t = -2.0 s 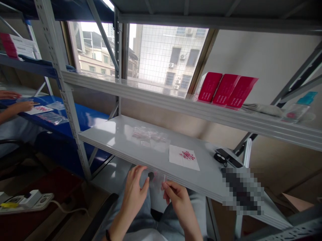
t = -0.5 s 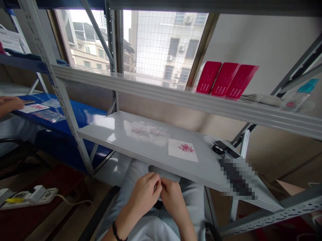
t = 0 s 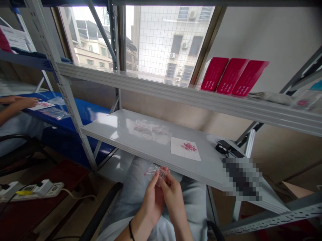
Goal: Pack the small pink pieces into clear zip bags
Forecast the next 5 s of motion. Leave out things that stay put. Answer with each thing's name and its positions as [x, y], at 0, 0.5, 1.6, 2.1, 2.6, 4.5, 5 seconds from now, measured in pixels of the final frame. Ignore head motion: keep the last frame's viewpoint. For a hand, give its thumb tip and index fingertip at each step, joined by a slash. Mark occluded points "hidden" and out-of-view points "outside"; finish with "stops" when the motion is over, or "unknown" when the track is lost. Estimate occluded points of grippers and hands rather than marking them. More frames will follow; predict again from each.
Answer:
small clear zip bag: [155, 172] [153, 178] [135, 127] hidden hidden hidden hidden
left hand: [159, 173]/[164, 171] [161, 176]/[159, 173] [138, 129]/[136, 131] [147, 136]/[148, 131] [147, 136]/[148, 134] unknown
right hand: [159, 177]/[157, 172] [164, 182]/[159, 179] unknown

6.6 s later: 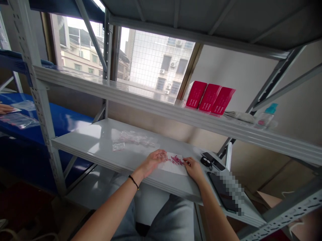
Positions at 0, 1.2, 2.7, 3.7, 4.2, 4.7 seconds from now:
small clear zip bag: [161, 159] [162, 163] [161, 164] [161, 169] [161, 167] [164, 166]
left hand: [165, 159]/[166, 153] [169, 167]/[169, 156] [168, 164]/[168, 156] [166, 159]/[172, 164] [164, 155]/[165, 159] [161, 154]/[163, 161]
right hand: [186, 160]/[183, 160] [179, 153]/[177, 154] [181, 162]/[178, 163] [171, 164]/[168, 164] [216, 158]/[213, 153] [212, 162]/[214, 159]

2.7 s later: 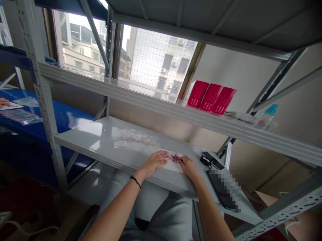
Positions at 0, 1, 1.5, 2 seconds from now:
left hand: [168, 161]/[168, 154] [166, 157]/[171, 162] [164, 153]/[165, 157] [161, 152]/[163, 159]
right hand: [180, 160]/[178, 162] [171, 162]/[168, 162] [215, 157]/[213, 152] [210, 161]/[213, 159]

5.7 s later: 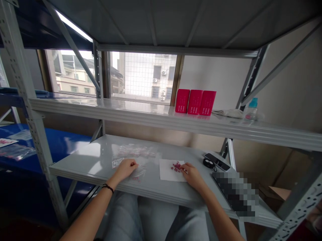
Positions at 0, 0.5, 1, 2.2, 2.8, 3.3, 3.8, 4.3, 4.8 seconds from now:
small clear zip bag: [117, 163] [116, 162] [146, 208] hidden [155, 231] [164, 172] stops
left hand: [138, 163]/[136, 167] [117, 165]/[119, 164] [144, 221]/[147, 231] outside/[154, 226] outside/[162, 219] [167, 170]/[169, 166] [167, 169]/[169, 167] [166, 170]/[172, 169] [164, 168]/[169, 168]
right hand: [182, 169]/[179, 169] [179, 169]/[176, 168] [154, 231]/[143, 221] outside [182, 190]/[178, 189] [179, 170]/[177, 171] [178, 169]/[176, 172] [177, 163]/[175, 165] [178, 161]/[175, 162]

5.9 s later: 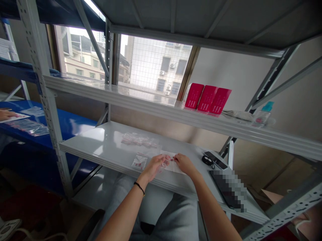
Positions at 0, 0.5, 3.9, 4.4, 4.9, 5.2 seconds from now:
small clear zip bag: [163, 164] [161, 166] hidden hidden [149, 210] [127, 158]
right hand: [176, 159]/[174, 161] [172, 152]/[168, 153] unknown

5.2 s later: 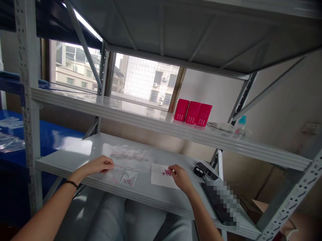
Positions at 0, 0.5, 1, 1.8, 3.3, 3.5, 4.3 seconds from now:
small clear zip bag: hidden [110, 149] [119, 149] [145, 212] outside outside outside
left hand: [115, 166]/[111, 172] [116, 156]/[117, 154] [121, 150]/[124, 148] [140, 215]/[142, 222] outside outside outside
right hand: [172, 170]/[168, 170] [164, 172]/[162, 175] [165, 171]/[163, 173] [154, 212]/[147, 211] outside outside outside

